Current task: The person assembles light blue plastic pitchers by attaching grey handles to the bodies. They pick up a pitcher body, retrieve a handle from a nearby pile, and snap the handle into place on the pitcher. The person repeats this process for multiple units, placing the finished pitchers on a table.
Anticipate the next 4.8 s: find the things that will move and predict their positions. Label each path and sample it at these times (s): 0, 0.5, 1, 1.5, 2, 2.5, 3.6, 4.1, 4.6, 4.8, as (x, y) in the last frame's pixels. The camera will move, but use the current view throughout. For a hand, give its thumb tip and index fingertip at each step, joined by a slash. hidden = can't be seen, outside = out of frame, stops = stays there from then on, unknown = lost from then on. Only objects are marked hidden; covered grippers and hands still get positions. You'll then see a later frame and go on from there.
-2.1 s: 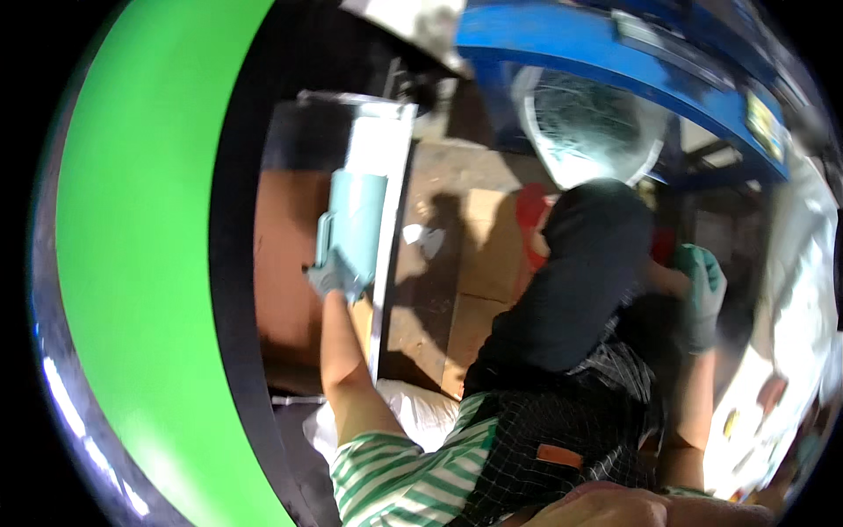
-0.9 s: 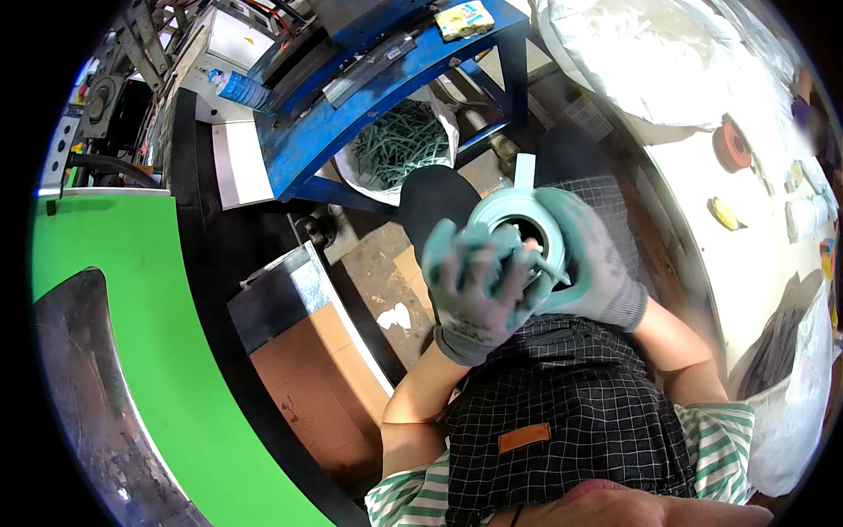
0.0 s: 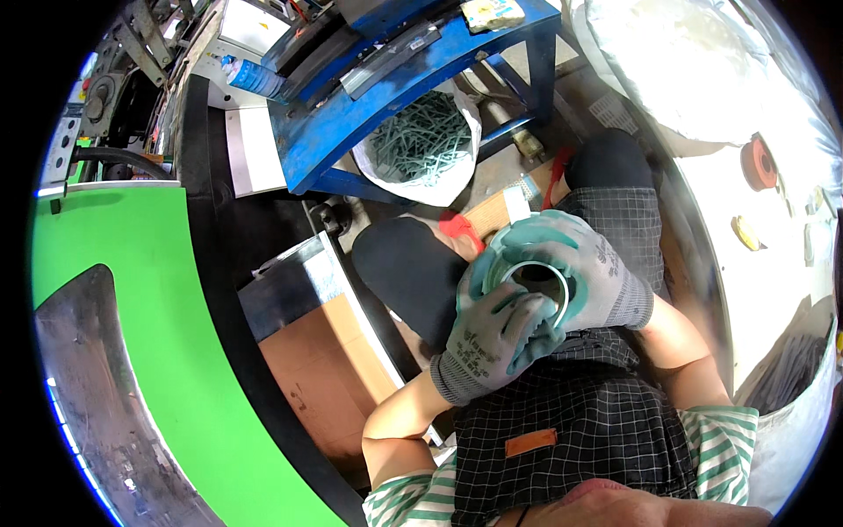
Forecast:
light blue plastic pitcher: (524, 270) (389, 215) (630, 264) (670, 237) (649, 249) (580, 268) (724, 295) (633, 253) (720, 43) outside
light blue plastic pitcher: hidden hidden outside outside outside outside outside outside outside (468, 144)
small white ring: hidden hidden hidden hidden (563, 191) (546, 245) hidden hidden hidden hidden
left hand: (556, 336)/(547, 298) (483, 250)/(374, 210) (579, 347)/(544, 237) (596, 320)/(573, 229) (587, 274)/(560, 222) (565, 293)/(542, 249) (576, 250)/(567, 206) (634, 305)/(652, 261) (457, 30)/(423, 5) (498, 248)/(473, 248)
right hand: (530, 323)/(518, 251) (445, 237)/(414, 170) (631, 193)/(623, 169) (638, 38)/(647, 40) (593, 216)/(597, 203) (566, 303)/(557, 264) (632, 292)/(658, 231) (702, 302)/(692, 244) (772, 214)/(748, 163) (731, 63)/(689, 42)

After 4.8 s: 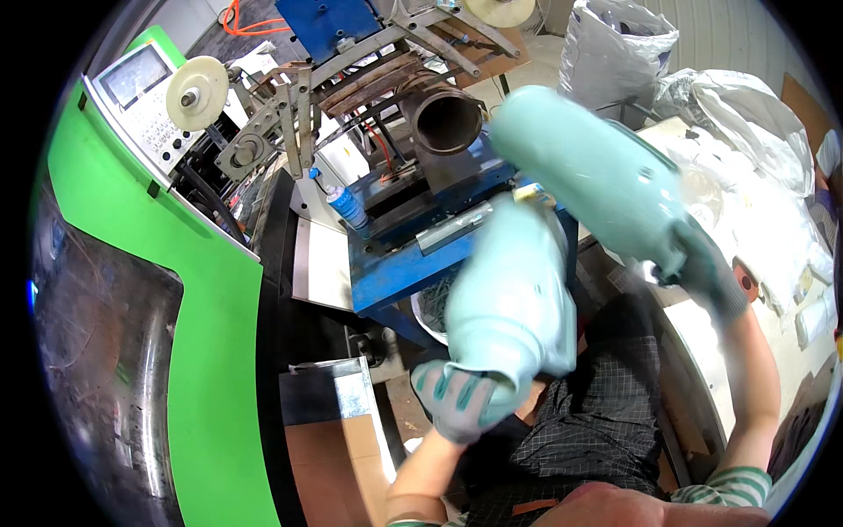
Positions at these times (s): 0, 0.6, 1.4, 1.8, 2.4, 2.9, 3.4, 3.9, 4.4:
light blue plastic pitcher: (589, 178) (444, 124) (442, 132) stops
light blue plastic pitcher: (508, 303) (534, 415) (582, 398) (586, 398) (574, 387) (577, 394) (571, 413) (547, 417) (558, 418)
grey curved plastic handle: hidden hidden hidden (772, 391) (579, 327) (509, 279) (647, 355) (523, 296) (539, 300)
left hand: (519, 372)/(503, 370) (538, 438)/(526, 429) (565, 435)/(549, 420) (563, 438)/(558, 419) (535, 350)/(523, 333) (486, 332)/(513, 343) (582, 425)/(577, 402) (475, 362)/(492, 375) (527, 420)/(530, 394)
right hand: (678, 223)/(659, 214) (474, 118)/(461, 128) (801, 409)/(813, 408) (787, 404)/(791, 406) (606, 341)/(624, 291) (594, 436)/(612, 365) (610, 411)/(607, 376) (617, 336)/(606, 290) (582, 345)/(568, 309)

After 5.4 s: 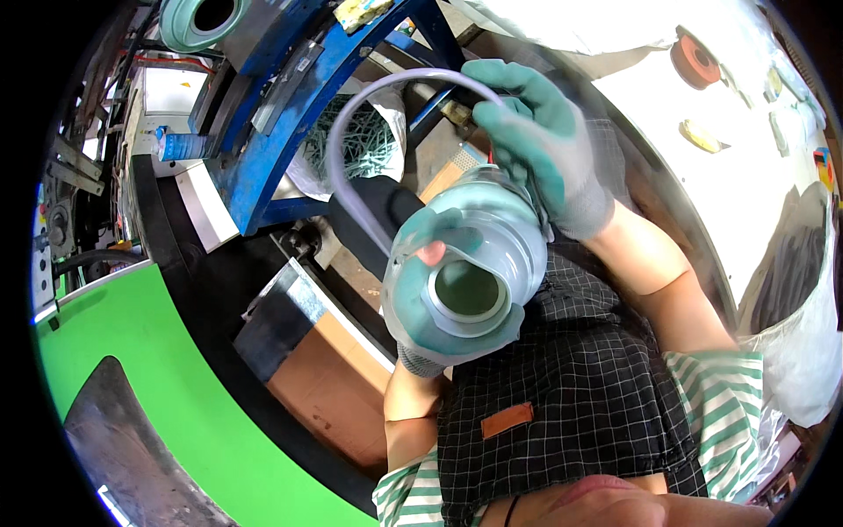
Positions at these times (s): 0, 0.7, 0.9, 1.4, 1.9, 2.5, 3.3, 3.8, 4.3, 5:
light blue plastic pitcher: (474, 257) (515, 243) (499, 249) (487, 229) (423, 176) (548, 94) hidden hidden hidden hidden
grey curved plastic handle: (382, 84) (443, 61) (369, 85) (384, 44) (160, 222) (258, 8) hidden hidden hidden hidden
light blue plastic pitcher: hidden hidden hidden hidden hidden hidden hidden hidden (332, 415) (379, 373)
left hand: (438, 261)/(456, 224) (529, 290)/(457, 201) (510, 274)/(425, 188) (519, 252)/(449, 161) (248, 170)/(250, 136) (371, 176)/(298, 180) (492, 210)/(469, 179) (371, 259)/(362, 259) (418, 283)/(402, 294) (386, 387)/(386, 406)
right hand: (489, 137)/(468, 89) (516, 76)/(497, 64) (505, 173)/(484, 97) (513, 123)/(494, 87) (583, 123)/(576, 105) (690, 151)/(664, 114) (620, 99)/(616, 82) (498, 243)/(489, 222) (495, 232)/(487, 213) (500, 231)/(495, 213)

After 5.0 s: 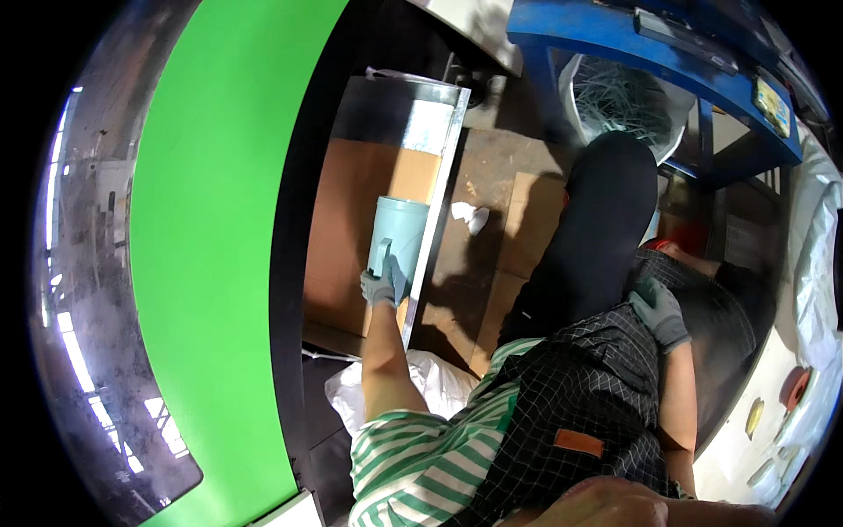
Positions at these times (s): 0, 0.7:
light blue plastic pitcher: (396, 244) (644, 139)
left hand: (390, 261)/(365, 271) (558, 225)/(539, 220)
right hand: (632, 297)/(640, 283) (643, 296)/(681, 228)

